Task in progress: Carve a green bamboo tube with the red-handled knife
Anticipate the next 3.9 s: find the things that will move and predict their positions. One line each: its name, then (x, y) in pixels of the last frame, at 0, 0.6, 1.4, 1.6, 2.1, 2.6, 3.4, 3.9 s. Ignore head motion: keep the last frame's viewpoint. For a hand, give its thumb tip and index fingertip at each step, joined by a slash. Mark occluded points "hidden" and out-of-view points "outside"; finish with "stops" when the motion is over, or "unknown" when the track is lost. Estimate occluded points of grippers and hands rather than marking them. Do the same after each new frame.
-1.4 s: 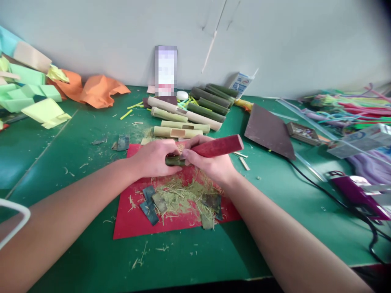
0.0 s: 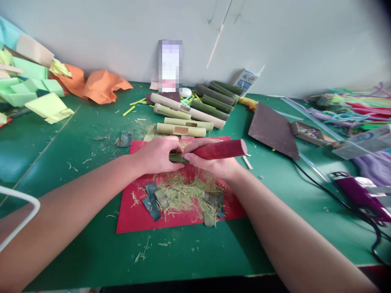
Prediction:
red-handled carving knife: (213, 151) (214, 147) (207, 143) (208, 141) (213, 141) (218, 143) (220, 139) (216, 135)
green bamboo tube: (180, 158) (181, 156) (183, 160) (186, 162) (192, 162) (191, 161) (203, 171) (206, 169)
left hand: (182, 163)/(179, 158) (182, 162)/(178, 156) (182, 165)/(180, 157) (183, 167)/(181, 158) (183, 167)/(183, 159) (183, 163)/(186, 150) (194, 173)/(198, 168) (202, 169)/(197, 172)
right hand: (184, 156)/(185, 155) (184, 153)/(186, 152) (180, 153)/(185, 155) (182, 154)/(185, 156) (184, 150)/(187, 150) (188, 144)/(188, 141) (197, 135)/(197, 130) (198, 132)/(197, 127)

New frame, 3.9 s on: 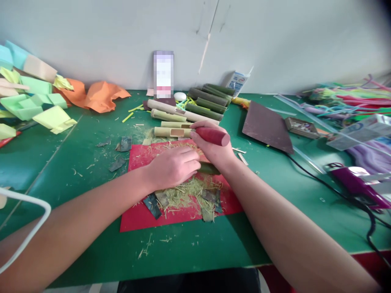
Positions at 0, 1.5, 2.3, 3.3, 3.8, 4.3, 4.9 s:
red-handled carving knife: (209, 135) (204, 137) (203, 137) (156, 133) (149, 128) (148, 122) (154, 133)
green bamboo tube: (202, 168) (197, 167) (195, 167) (178, 165) (177, 164) (180, 154) (180, 156)
left hand: (198, 167)/(194, 170) (191, 160)/(187, 162) (189, 159)/(185, 161) (167, 141)/(164, 133) (151, 117)/(147, 123) (162, 122)/(152, 116) (168, 131)/(168, 121)
right hand: (192, 133)/(191, 129) (191, 136)/(189, 131) (190, 135)/(189, 131) (182, 159)/(184, 146) (195, 170)/(187, 158) (193, 158)/(185, 155) (188, 160)/(186, 154)

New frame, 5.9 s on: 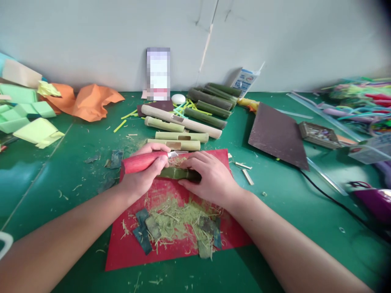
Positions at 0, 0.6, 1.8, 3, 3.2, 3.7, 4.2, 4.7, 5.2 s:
red-handled carving knife: (148, 161) (137, 148) (151, 152) (137, 139) (141, 141) (147, 153) (149, 157) (152, 164) (146, 169)
green bamboo tube: (177, 173) (175, 173) (175, 176) (175, 176) (175, 176) (175, 178) (174, 180) (175, 182) (169, 186)
left hand: (167, 157)/(168, 151) (150, 136)/(161, 145) (172, 163)/(166, 162) (154, 150)/(148, 152) (155, 151)/(149, 153) (171, 158)/(166, 159) (171, 164)/(169, 164) (173, 172)/(174, 169) (170, 176)/(170, 174)
right hand: (182, 180)/(181, 170) (182, 179)/(179, 167) (182, 181)/(177, 170) (183, 181)/(178, 171) (183, 180)/(178, 171) (185, 183)/(182, 175) (184, 185)/(182, 176) (181, 186)/(179, 176) (177, 191)/(174, 181)

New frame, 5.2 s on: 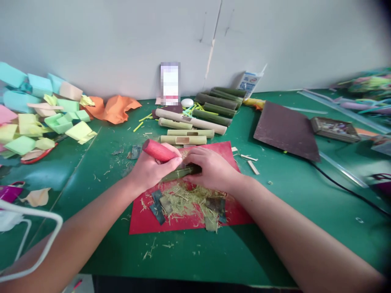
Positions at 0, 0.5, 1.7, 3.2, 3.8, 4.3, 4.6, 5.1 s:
red-handled carving knife: (162, 154) (153, 158) (153, 158) (144, 159) (141, 163) (146, 161) (146, 163) (150, 167)
green bamboo tube: (180, 173) (175, 169) (178, 168) (175, 168) (175, 165) (179, 165) stops
left hand: (180, 159)/(180, 159) (168, 158)/(170, 157) (169, 158)/(171, 158) (162, 157)/(165, 161) (161, 155)/(163, 159) (164, 154)/(167, 158) (165, 154)/(165, 157) (169, 159)/(172, 164)
right hand: (187, 177)/(184, 169) (181, 174)/(176, 165) (179, 173)/(178, 165) (180, 171)/(176, 164) (177, 167)/(181, 165) stops

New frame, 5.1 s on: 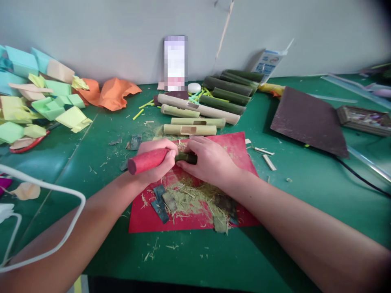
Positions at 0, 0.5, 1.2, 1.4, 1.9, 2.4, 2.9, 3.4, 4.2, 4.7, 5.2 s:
red-handled carving knife: (152, 160) (152, 148) (150, 141) (148, 141) (155, 139) (153, 142) (153, 142) (153, 141) (151, 139) (155, 139) (152, 144)
left hand: (173, 150)/(176, 155) (176, 143)/(176, 153) (174, 147)/(171, 158) (172, 143)/(172, 154) (177, 140)/(174, 151) (177, 145)/(173, 156) (178, 139)/(174, 150) (178, 142)/(173, 154) (177, 140)/(173, 151) (178, 146)/(172, 158) (180, 136)/(181, 143)

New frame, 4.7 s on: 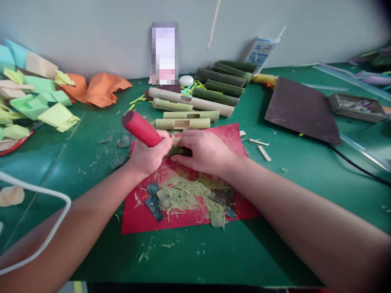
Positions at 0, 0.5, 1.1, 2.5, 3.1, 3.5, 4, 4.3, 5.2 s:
red-handled carving knife: (145, 133) (143, 139) (190, 128) (203, 127) (196, 119) (193, 121) (186, 117) (189, 124) (191, 114)
green bamboo tube: (180, 151) (177, 152) (172, 151) (180, 150) (179, 150) (179, 148) (181, 147) (179, 145) (180, 148)
left hand: (170, 140)/(165, 152) (171, 128)/(173, 136) (184, 150)/(179, 119) (176, 155)/(166, 148) (177, 154)/(167, 147) (176, 151)/(167, 147) (180, 153)/(177, 142) (180, 151)/(175, 146) (171, 155)/(174, 146)
right hand: (175, 156)/(180, 152) (177, 157)/(180, 150) (185, 136)/(180, 125) (174, 135)/(181, 136) (172, 131)/(177, 133) (171, 131)/(177, 135) (165, 130)/(176, 138) (168, 133)/(179, 139) (169, 127)/(175, 132)

